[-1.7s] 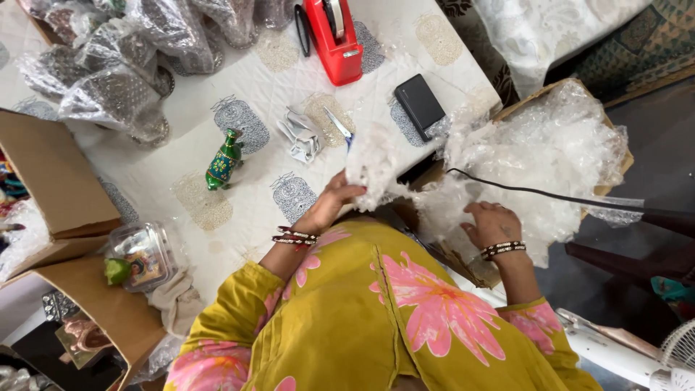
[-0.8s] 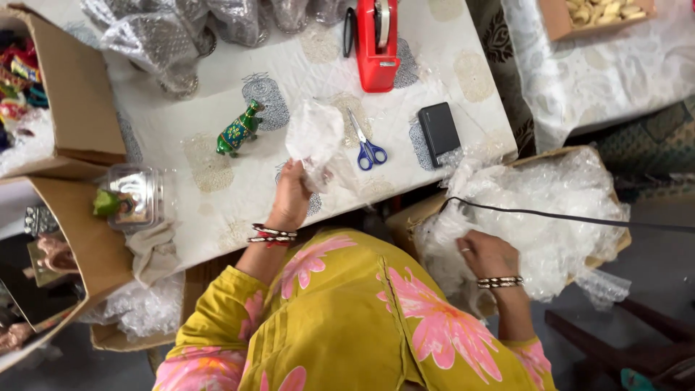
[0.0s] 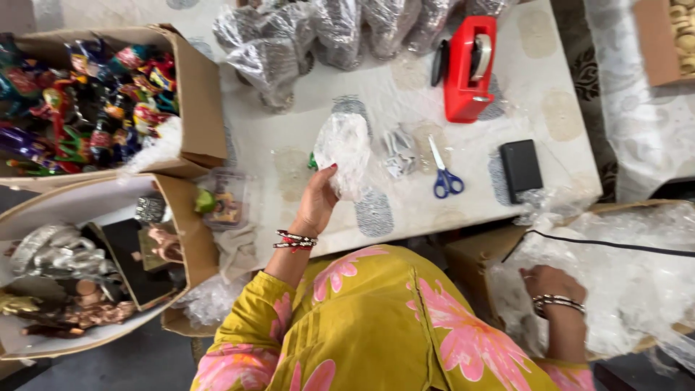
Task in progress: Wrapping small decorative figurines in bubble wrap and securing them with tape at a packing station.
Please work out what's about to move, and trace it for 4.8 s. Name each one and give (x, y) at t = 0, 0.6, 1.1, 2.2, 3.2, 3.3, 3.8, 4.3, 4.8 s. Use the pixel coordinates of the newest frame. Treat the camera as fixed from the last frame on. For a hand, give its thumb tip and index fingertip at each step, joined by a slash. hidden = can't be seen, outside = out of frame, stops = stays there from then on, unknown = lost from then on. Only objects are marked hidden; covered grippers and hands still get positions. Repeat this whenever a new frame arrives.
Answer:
clear plastic wrap sheet: (343, 152) (134, 67) (78, 40) (152, 78) (256, 113) (261, 123) (176, 58) (265, 111) (293, 101)
green painted camel figurine: (313, 162) (313, 162) (313, 162) (313, 162) (313, 162) (313, 162) (322, 146) (328, 132) (329, 151)
left hand: (332, 168)/(344, 163) (271, 153)/(280, 154) (278, 143)/(286, 142) (321, 184)/(320, 152) (276, 160)/(273, 148) (281, 168)/(270, 147) (325, 196)/(327, 178) (313, 181)/(314, 161) (305, 172)/(308, 168)
right hand: (520, 271)/(531, 275) (495, 286)/(497, 283) (507, 270)/(517, 280) (355, 172)/(361, 166) (387, 182)/(388, 182) (383, 187)/(394, 181) (327, 147)/(334, 110) (357, 144)/(357, 140) (406, 117)/(401, 109)

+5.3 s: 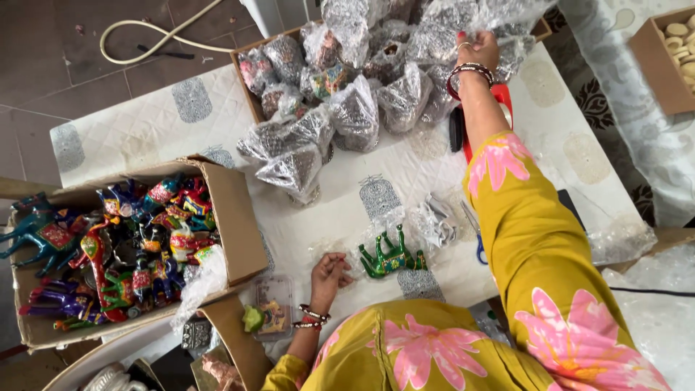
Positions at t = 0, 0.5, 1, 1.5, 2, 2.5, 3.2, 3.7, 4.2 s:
clear plastic wrap sheet: (375, 252) (375, 260) (371, 294) outside stops
round-based figurine in loose bubble wrap: (497, 38) (476, 42) (459, 149) (445, 226) (383, 280) (388, 282) (383, 283) (380, 286) (382, 293)
bubble-wrapped brownish figurine: (404, 100) (404, 100) (403, 181) stops
left hand: (341, 262)/(344, 257) (341, 265)/(344, 259) (347, 266)/(347, 258) (351, 264)/(347, 247) (369, 293)/(350, 247) (380, 298)/(369, 259) (381, 291)/(368, 256) (371, 291)/(376, 265) (375, 313)/(377, 278)
right hand: (461, 33)/(473, 35) (478, 61)/(481, 69) (480, 175)/(480, 169) (468, 240)/(470, 226) (404, 271)/(400, 258) (421, 248)/(411, 243) (405, 273)/(402, 270) (399, 296)/(391, 285) (392, 293)/(390, 282)

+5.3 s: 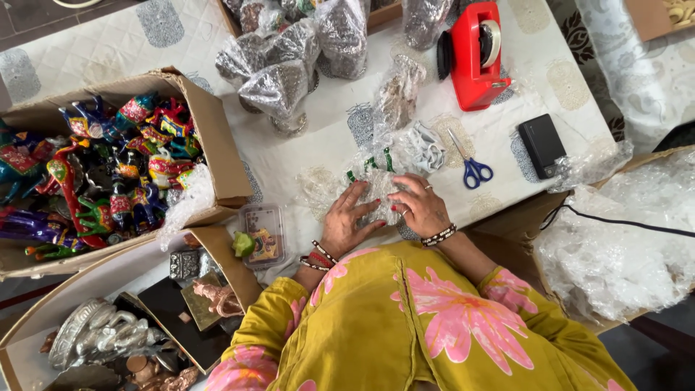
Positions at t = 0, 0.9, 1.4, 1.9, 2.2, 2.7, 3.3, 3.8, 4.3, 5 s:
clear plastic wrap sheet: (326, 185) (356, 179) (307, 155) (303, 164) stops
green painted camel figurine: (372, 169) (385, 181) (318, 162) stops
round-based figurine in loose bubble wrap: (380, 198) (398, 220) (384, 207) (376, 184) (378, 181) (381, 177) (390, 181) (385, 181) stops
left hand: (381, 224)/(377, 204) (381, 201)/(380, 168) (328, 181)/(310, 159) (385, 210)/(364, 162) (376, 202)/(359, 164) (382, 203)/(376, 182) (379, 206)/(373, 191) stops
right hand: (406, 206)/(392, 196) (427, 233)/(429, 225) (410, 215)/(415, 207) (396, 184)/(396, 175) (398, 182)/(399, 174) (400, 182)/(402, 176) (416, 185)/(426, 163) (402, 188)/(398, 178) (390, 191)/(385, 183) (395, 190)/(393, 182)

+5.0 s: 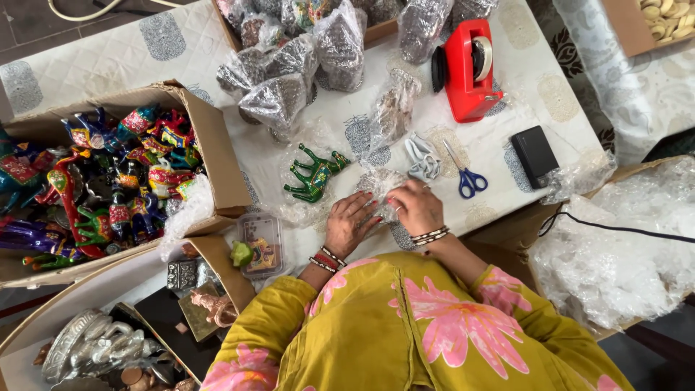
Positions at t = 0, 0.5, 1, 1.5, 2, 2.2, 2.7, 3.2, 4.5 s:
right hand: (393, 202)/(392, 194) (396, 209)/(383, 198) (392, 200)/(389, 190) (389, 206)/(384, 195) (408, 188)/(408, 185) (420, 188)/(417, 180) (393, 207)/(391, 193) (396, 204)/(398, 175) (384, 213)/(381, 197)

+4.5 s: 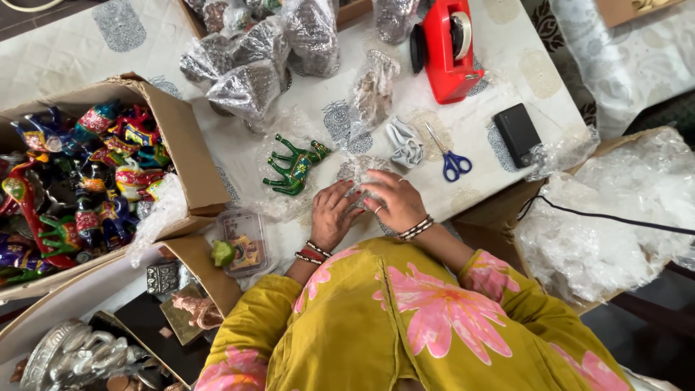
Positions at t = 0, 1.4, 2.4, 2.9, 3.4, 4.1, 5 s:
right hand: (368, 203)/(364, 187) (382, 214)/(372, 186) (481, 72)/(485, 68) (466, 68)/(469, 69) (473, 65)/(475, 66) (472, 84)/(474, 86) (387, 172)/(388, 171)

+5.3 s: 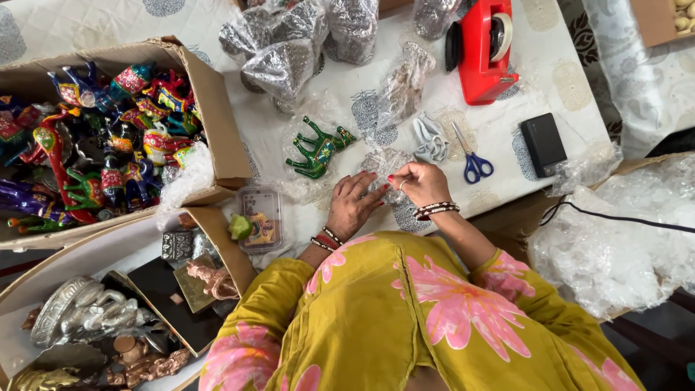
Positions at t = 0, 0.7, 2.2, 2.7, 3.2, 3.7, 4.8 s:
round-based figurine in loose bubble wrap: (386, 172) (388, 174) (390, 176) (390, 175) (385, 173) (378, 172) (372, 155)
left hand: (380, 203)/(385, 188) (381, 207)/(384, 193) (377, 204)/(381, 184) (376, 202)/(372, 180) (373, 201)/(363, 176) (355, 186)/(356, 173) (359, 182)/(347, 161)
right hand: (395, 180)/(394, 178) (395, 192)/(411, 186) (415, 179)/(416, 185) (411, 183)/(416, 188) (407, 185)/(416, 183) (394, 199)/(388, 182) (399, 167)/(402, 145)

